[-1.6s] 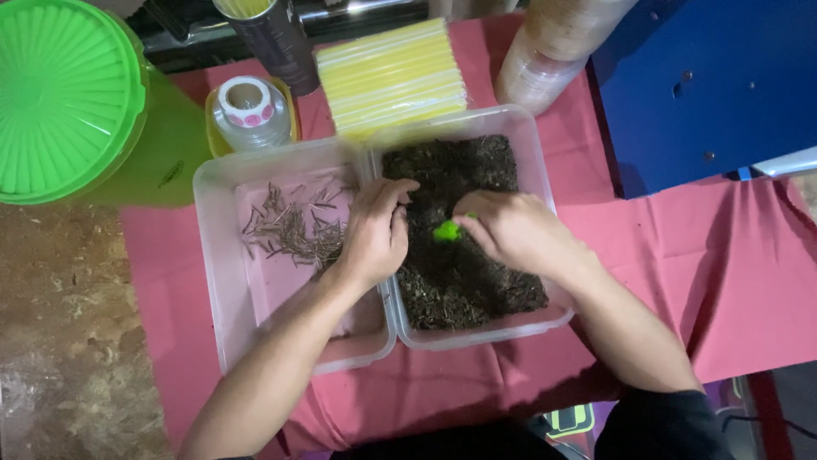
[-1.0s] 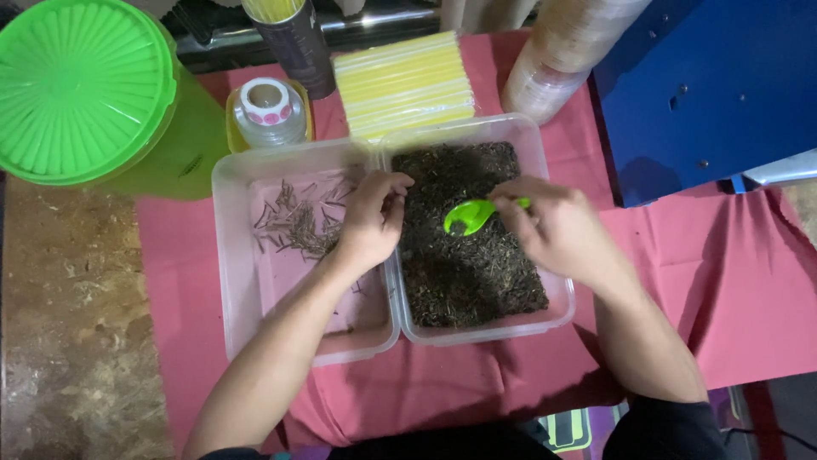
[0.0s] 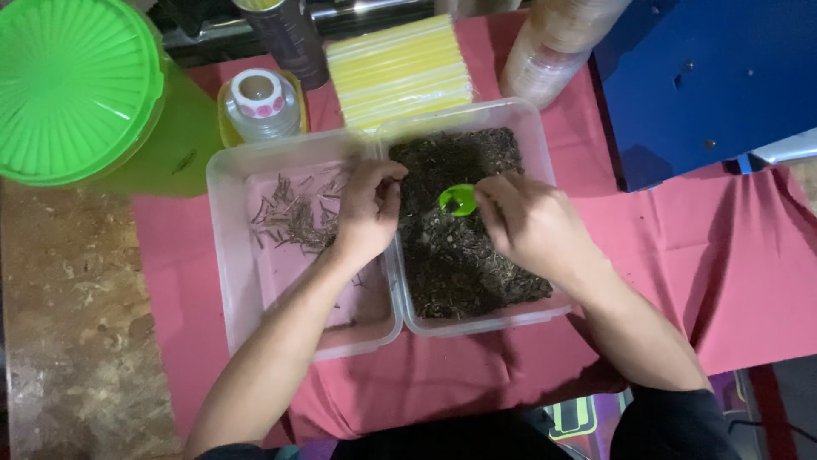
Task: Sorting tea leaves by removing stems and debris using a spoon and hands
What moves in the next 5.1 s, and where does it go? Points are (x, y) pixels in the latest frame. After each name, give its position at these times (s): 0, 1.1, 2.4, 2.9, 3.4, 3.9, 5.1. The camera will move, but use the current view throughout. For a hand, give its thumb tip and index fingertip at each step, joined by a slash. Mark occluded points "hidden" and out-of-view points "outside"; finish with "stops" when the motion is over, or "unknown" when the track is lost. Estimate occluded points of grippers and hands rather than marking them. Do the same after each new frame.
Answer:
green plastic spoon: (463, 199) (447, 165) (532, 180) (488, 189) (455, 271) (431, 261) (496, 262)
right hand: (479, 193)/(479, 194) (471, 171)/(460, 167) (544, 168)/(536, 165) (505, 194)/(486, 184) (458, 246)/(461, 263) (420, 245)/(430, 254) (505, 245)/(505, 259)

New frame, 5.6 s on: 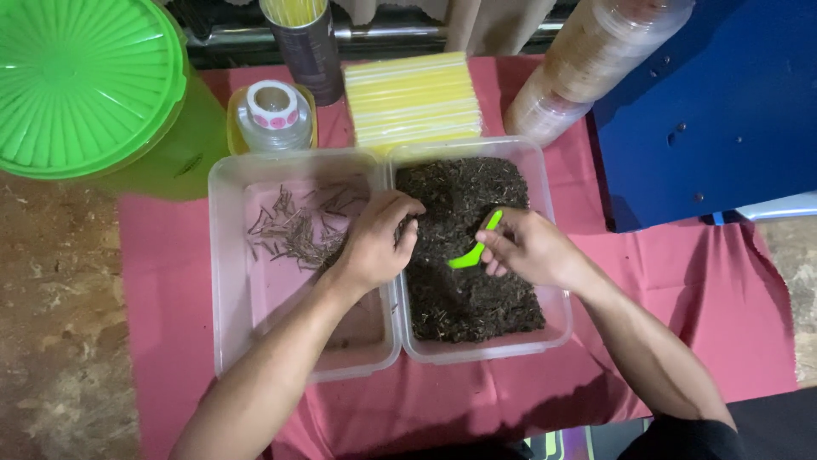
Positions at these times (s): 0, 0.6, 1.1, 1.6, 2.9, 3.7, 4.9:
green plastic spoon: (476, 252) (520, 218) (528, 202) (534, 188) (529, 190) (550, 178) (499, 181)
left hand: (416, 218)/(424, 210) (413, 215)/(425, 205) (420, 223)/(428, 213) (464, 196)/(464, 179) (372, 250)/(364, 253) (436, 224)/(431, 228) (430, 222)/(433, 219)
right hand: (477, 237)/(480, 249) (531, 194)/(527, 209) (552, 199)/(542, 189) (561, 190)/(542, 174) (549, 185)/(543, 176) (570, 174)/(560, 163) (513, 178)/(501, 174)

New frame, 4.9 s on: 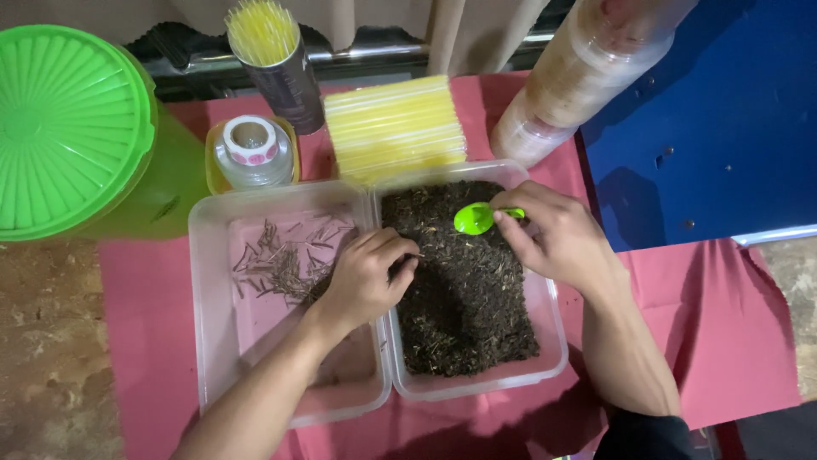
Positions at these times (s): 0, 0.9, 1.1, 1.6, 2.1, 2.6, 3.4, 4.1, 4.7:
green plastic spoon: (481, 217) (483, 231) (474, 233) (453, 245) (488, 223) (490, 238) (505, 256) (524, 226) (497, 234)
left hand: (415, 257)/(418, 253) (418, 254)/(418, 258) (427, 257)/(421, 263) (429, 256)/(411, 272) (417, 258)/(412, 267) (409, 258)/(412, 259) (340, 285)/(338, 299) (400, 270)/(394, 273) (402, 242)/(398, 251)
right hand: (495, 214)/(484, 209) (501, 209)/(493, 212) (495, 212)/(485, 210) (472, 231)/(462, 225) (497, 228)/(495, 218) (502, 234)/(496, 223) (518, 251)/(510, 240) (537, 228)/(535, 214) (510, 230)/(503, 220)

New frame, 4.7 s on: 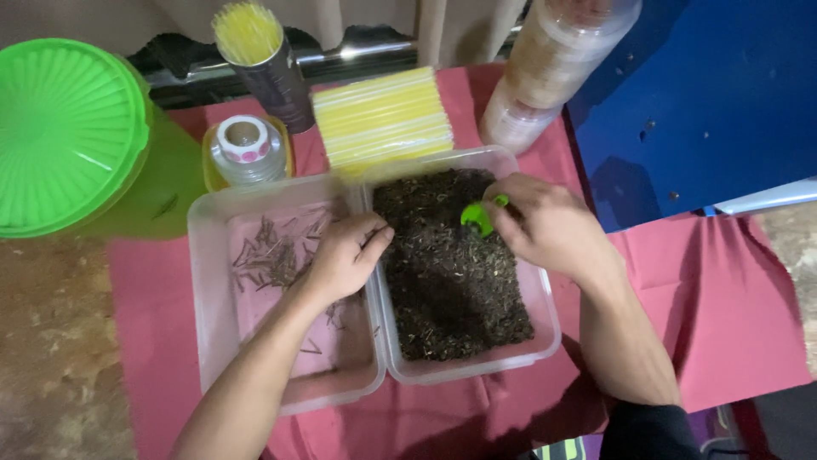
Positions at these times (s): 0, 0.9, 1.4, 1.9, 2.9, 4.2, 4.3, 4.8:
green plastic spoon: (480, 213) (460, 212) (476, 211) (468, 200) (473, 231) (471, 227) (480, 216) (447, 220)
right hand: (491, 208)/(485, 199) (445, 221)/(443, 229) (489, 217)/(481, 212) (472, 210)/(467, 206) (481, 214)/(476, 216) (478, 208)/(476, 208) (487, 205)/(488, 198) (460, 207)/(452, 201)

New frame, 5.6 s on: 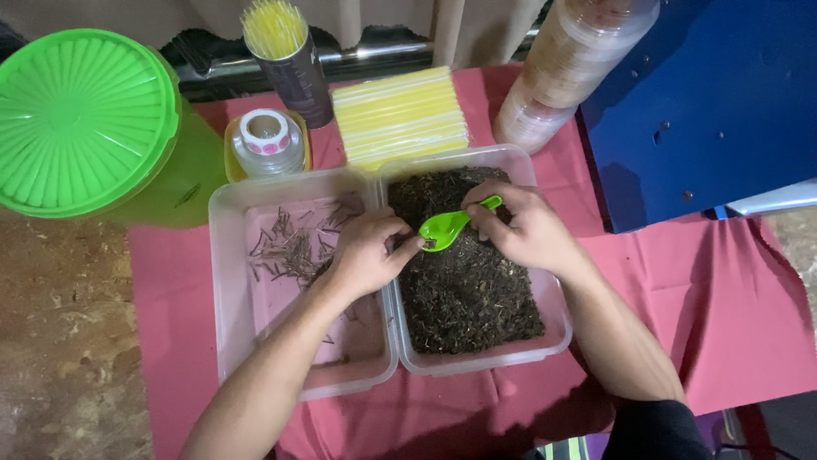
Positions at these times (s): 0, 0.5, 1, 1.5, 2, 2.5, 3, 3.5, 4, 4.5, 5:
green plastic spoon: (453, 225) (477, 217) (476, 221) (469, 227) (483, 164) (485, 161) (480, 176) (498, 176) (472, 195) (461, 219) (457, 215)
left hand: (421, 241)/(406, 239) (408, 239)/(408, 236) (410, 233)/(408, 228) (408, 228)/(410, 227) (411, 235)/(408, 232) (411, 235)/(411, 231) (410, 235)/(411, 231) (407, 232)/(409, 227) (355, 249)/(357, 258) (437, 257)/(436, 238) (430, 243)/(430, 236)
right hand: (471, 208)/(463, 201) (498, 220)/(488, 214) (491, 216)/(484, 206) (482, 217)/(473, 208) (501, 166)/(495, 157) (497, 159)/(491, 154) (494, 166)/(484, 163) (520, 158)/(512, 156) (494, 176)/(486, 178) (475, 202)/(468, 198) (470, 194)/(466, 190)

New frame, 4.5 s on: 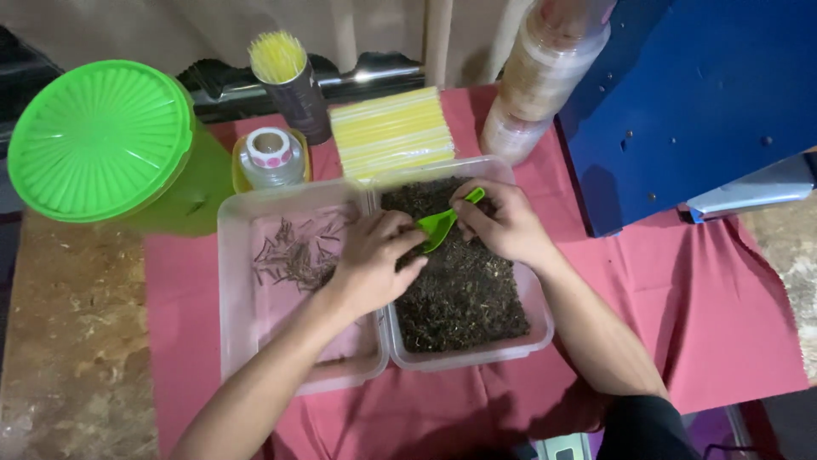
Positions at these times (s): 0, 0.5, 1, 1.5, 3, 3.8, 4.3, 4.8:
green plastic spoon: (444, 222) (441, 219) (458, 208) (474, 218) (462, 217) (452, 223) (463, 245) (452, 238)
left hand: (423, 258)/(422, 241) (419, 247)/(419, 240) (412, 230)/(416, 223) (363, 262)/(367, 254) (398, 243)/(400, 241) (372, 245)/(375, 238) (364, 259)/(355, 264) (405, 243)/(401, 241)
right hand: (456, 206)/(450, 203) (452, 200)/(449, 196) (470, 195)/(466, 189) (479, 202)/(486, 200) (467, 208)/(462, 197) (463, 211)/(458, 200) (473, 238)/(469, 227) (456, 220)/(458, 220)

